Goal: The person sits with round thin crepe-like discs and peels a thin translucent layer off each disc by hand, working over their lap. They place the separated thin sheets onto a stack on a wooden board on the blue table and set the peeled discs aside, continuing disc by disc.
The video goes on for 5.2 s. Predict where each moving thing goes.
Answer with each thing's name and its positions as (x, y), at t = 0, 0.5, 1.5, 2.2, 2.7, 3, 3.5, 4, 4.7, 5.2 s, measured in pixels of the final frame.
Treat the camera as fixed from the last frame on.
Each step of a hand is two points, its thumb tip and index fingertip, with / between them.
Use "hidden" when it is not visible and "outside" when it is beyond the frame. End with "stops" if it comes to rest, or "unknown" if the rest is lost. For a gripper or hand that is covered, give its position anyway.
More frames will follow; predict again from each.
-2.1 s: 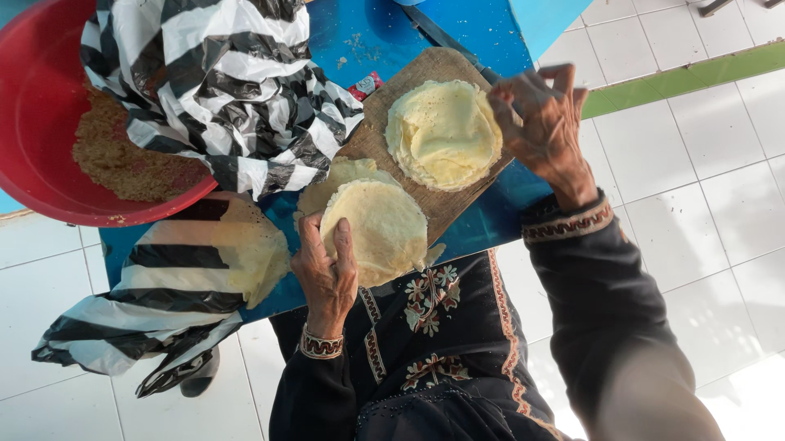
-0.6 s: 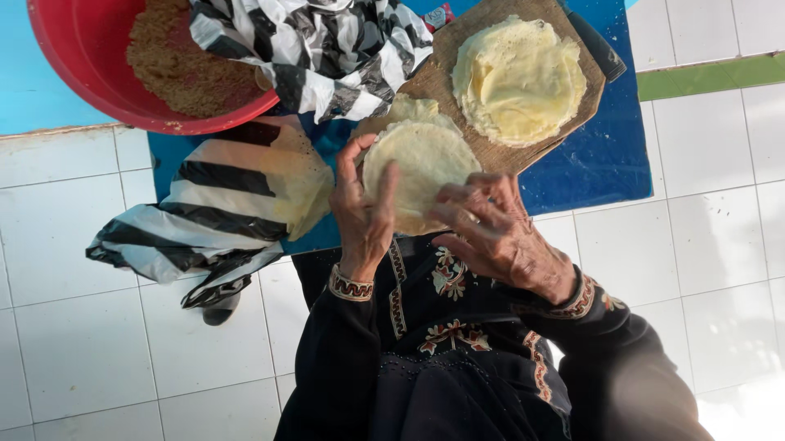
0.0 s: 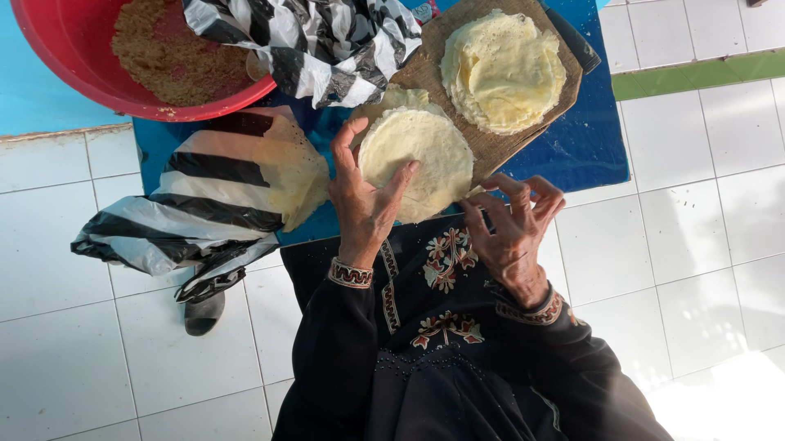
bunch of thin pale yellow crepes: (416, 164) (415, 165) (414, 164) (411, 196) (430, 171) (433, 171) (419, 167) (406, 169) (417, 166) (421, 166)
left hand: (415, 163)/(363, 120) (411, 159)/(364, 122) (409, 160)/(365, 125) (419, 173)/(412, 158) (381, 155)/(389, 129) (399, 174)/(394, 127) (377, 166)/(382, 158) (368, 166)/(364, 160) (376, 161)/(375, 152) (380, 160)/(378, 149)
right hand: (462, 205)/(475, 199) (471, 211)/(477, 201) (484, 198)/(488, 193) (358, 142)/(341, 122) (428, 200)/(433, 176) (405, 207)/(428, 175) (417, 195)/(423, 179) (409, 211)/(418, 181) (411, 198)/(418, 171) (416, 195)/(421, 174)

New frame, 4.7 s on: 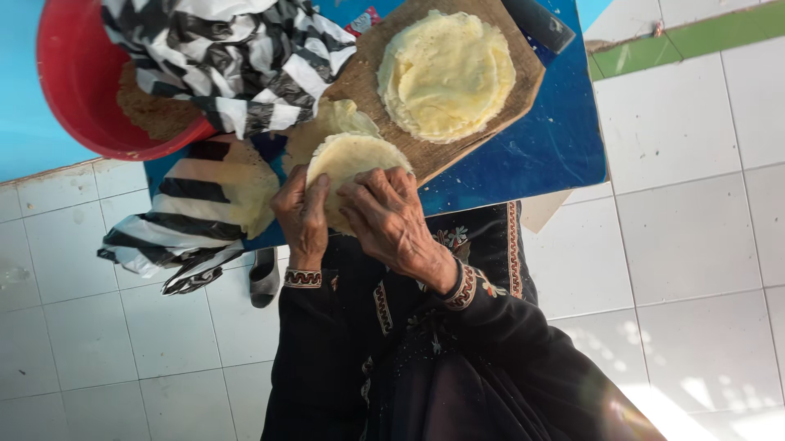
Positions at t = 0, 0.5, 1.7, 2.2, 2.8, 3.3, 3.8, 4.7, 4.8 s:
bunch of thin pale yellow crepes: (357, 179) (359, 179) (384, 153) (380, 146) (381, 142) (377, 146) (370, 150) (363, 174) (363, 172)
left hand: (321, 175)/(325, 166) (325, 174)/(327, 163) (354, 145)/(345, 125) (356, 140)/(346, 123) (356, 137)/(352, 118) (357, 140)/(352, 131) (348, 143)/(345, 132) (328, 157)/(331, 144) (327, 154)/(332, 142)
right hand: (346, 211)/(340, 189) (348, 209)/(341, 192) (403, 171)/(396, 163) (394, 170)/(389, 160) (397, 169)/(392, 158) (382, 180)/(378, 168) (376, 181)/(365, 168) (395, 196)/(385, 184) (393, 209)/(383, 193)

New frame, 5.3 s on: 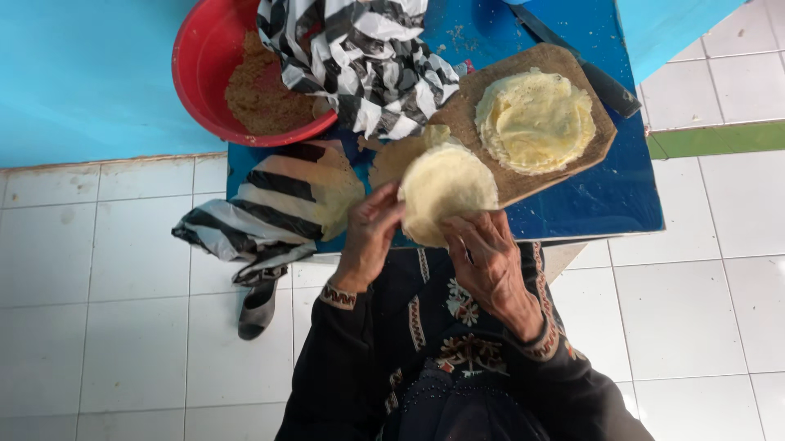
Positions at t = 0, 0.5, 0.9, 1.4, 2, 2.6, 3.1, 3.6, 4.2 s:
bunch of thin pale yellow crepes: (448, 194) (456, 208) (464, 207) (466, 210) (468, 214) (473, 223) (472, 236) (464, 248) (471, 250)
left hand: (401, 203)/(408, 180) (427, 233)/(423, 217) (436, 240)/(437, 225) (441, 239)/(440, 224) (426, 239)/(439, 231) (444, 253)/(451, 242) (447, 256)/(450, 243) (439, 253)/(442, 245) (457, 267)/(453, 250)
right hand: (451, 236)/(446, 220) (436, 243)/(445, 225) (439, 250)/(453, 228) (461, 237)/(461, 226) (445, 252)/(463, 225) (457, 264)/(467, 243) (473, 255)/(471, 250) (470, 278)/(466, 264) (484, 273)/(467, 267)

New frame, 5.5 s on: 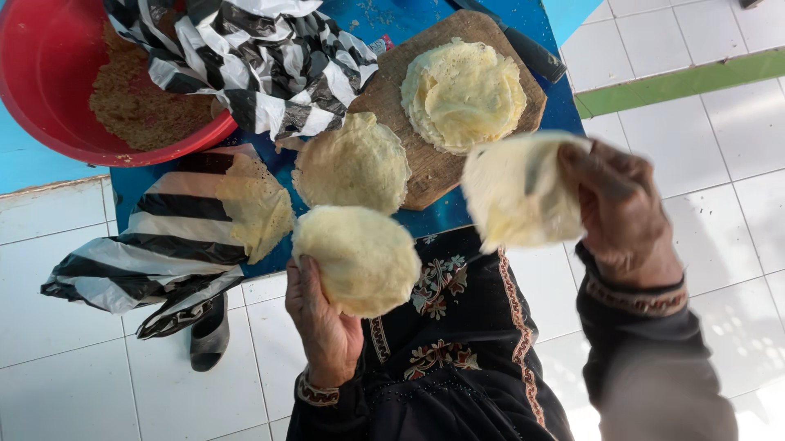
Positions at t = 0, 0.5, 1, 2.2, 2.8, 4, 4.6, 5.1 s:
bunch of thin pale yellow crepes: (356, 260) (357, 269) (367, 266) (394, 235) (402, 241) (423, 250) (414, 261) (428, 274)
thin translucent crepe sheet: (525, 190) (464, 87) (469, 75) (453, 106) stops
left hand: (306, 262)/(314, 239) (309, 265)/(320, 247) (322, 262)/(334, 249) (385, 271)/(391, 238) (388, 271)/(391, 248) (404, 277)/(400, 264) (409, 275)/(399, 265) (418, 285)/(408, 279)
right hand: (577, 153)/(549, 165) (498, 49)/(485, 57) (490, 46)/(494, 50) (410, 284)/(416, 255) (405, 298)/(412, 259) (427, 285)/(418, 270) (446, 284)/(431, 271) (446, 282)/(435, 272)

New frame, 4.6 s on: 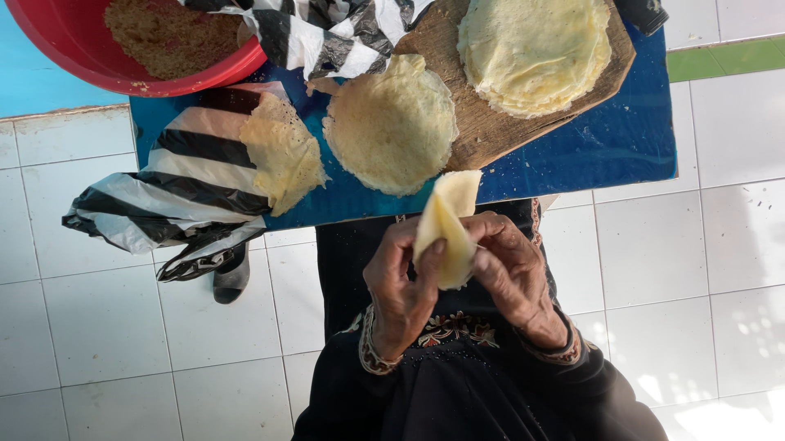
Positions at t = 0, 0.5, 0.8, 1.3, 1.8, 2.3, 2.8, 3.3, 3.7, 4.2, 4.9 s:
bunch of thin pale yellow crepes: (448, 230) (460, 245) (450, 250) (450, 245) (462, 244) (457, 246) (452, 249) (448, 252) (446, 258) (392, 259) (377, 262)
thin translucent crepe sheet: hidden hidden hidden hidden hidden hidden hidden hidden hidden (491, 253) (531, 30)
left hand: (441, 244)/(431, 233) (449, 255)/(439, 248) (444, 255)/(437, 242) (449, 256)/(443, 241) (452, 258)/(448, 244) (442, 252)/(438, 244) (442, 272)/(431, 255) (434, 256)/(427, 246) (429, 244)/(436, 243) (350, 246)/(362, 233) (345, 245)/(359, 238)
right hand: (481, 259)/(465, 242) (479, 256)/(468, 243) (480, 261)/(462, 246) (471, 263)/(457, 255) (470, 261)/(462, 251) (473, 262)/(465, 248) (456, 278)/(462, 267) (452, 269)/(459, 237) (469, 255)/(467, 246) (541, 247)/(531, 237) outside

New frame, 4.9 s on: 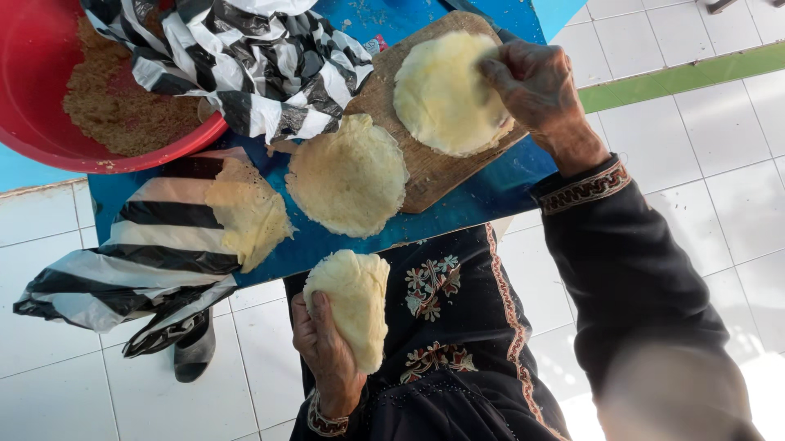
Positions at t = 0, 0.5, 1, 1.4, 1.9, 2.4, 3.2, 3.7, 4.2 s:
bunch of thin pale yellow crepes: (350, 306) (366, 299) (401, 266) (414, 264) (415, 275) (423, 288) (428, 313) (420, 317) (418, 308)
left hand: (316, 294)/(329, 286) (338, 288)/(348, 273) (380, 295)/(385, 262) (401, 293)/(410, 280) (411, 291)/(412, 282) (395, 297)/(396, 294) (431, 305)/(410, 277) (402, 294)/(400, 292) (397, 299)/(398, 297)
right hand: (482, 59)/(478, 62) (498, 86)/(518, 70) (422, 299)/(424, 272) (424, 306)/(435, 279) (443, 289)/(437, 277) (457, 280)/(445, 272) (456, 296)/(446, 290) (449, 289)/(437, 291) (462, 283)/(445, 282)

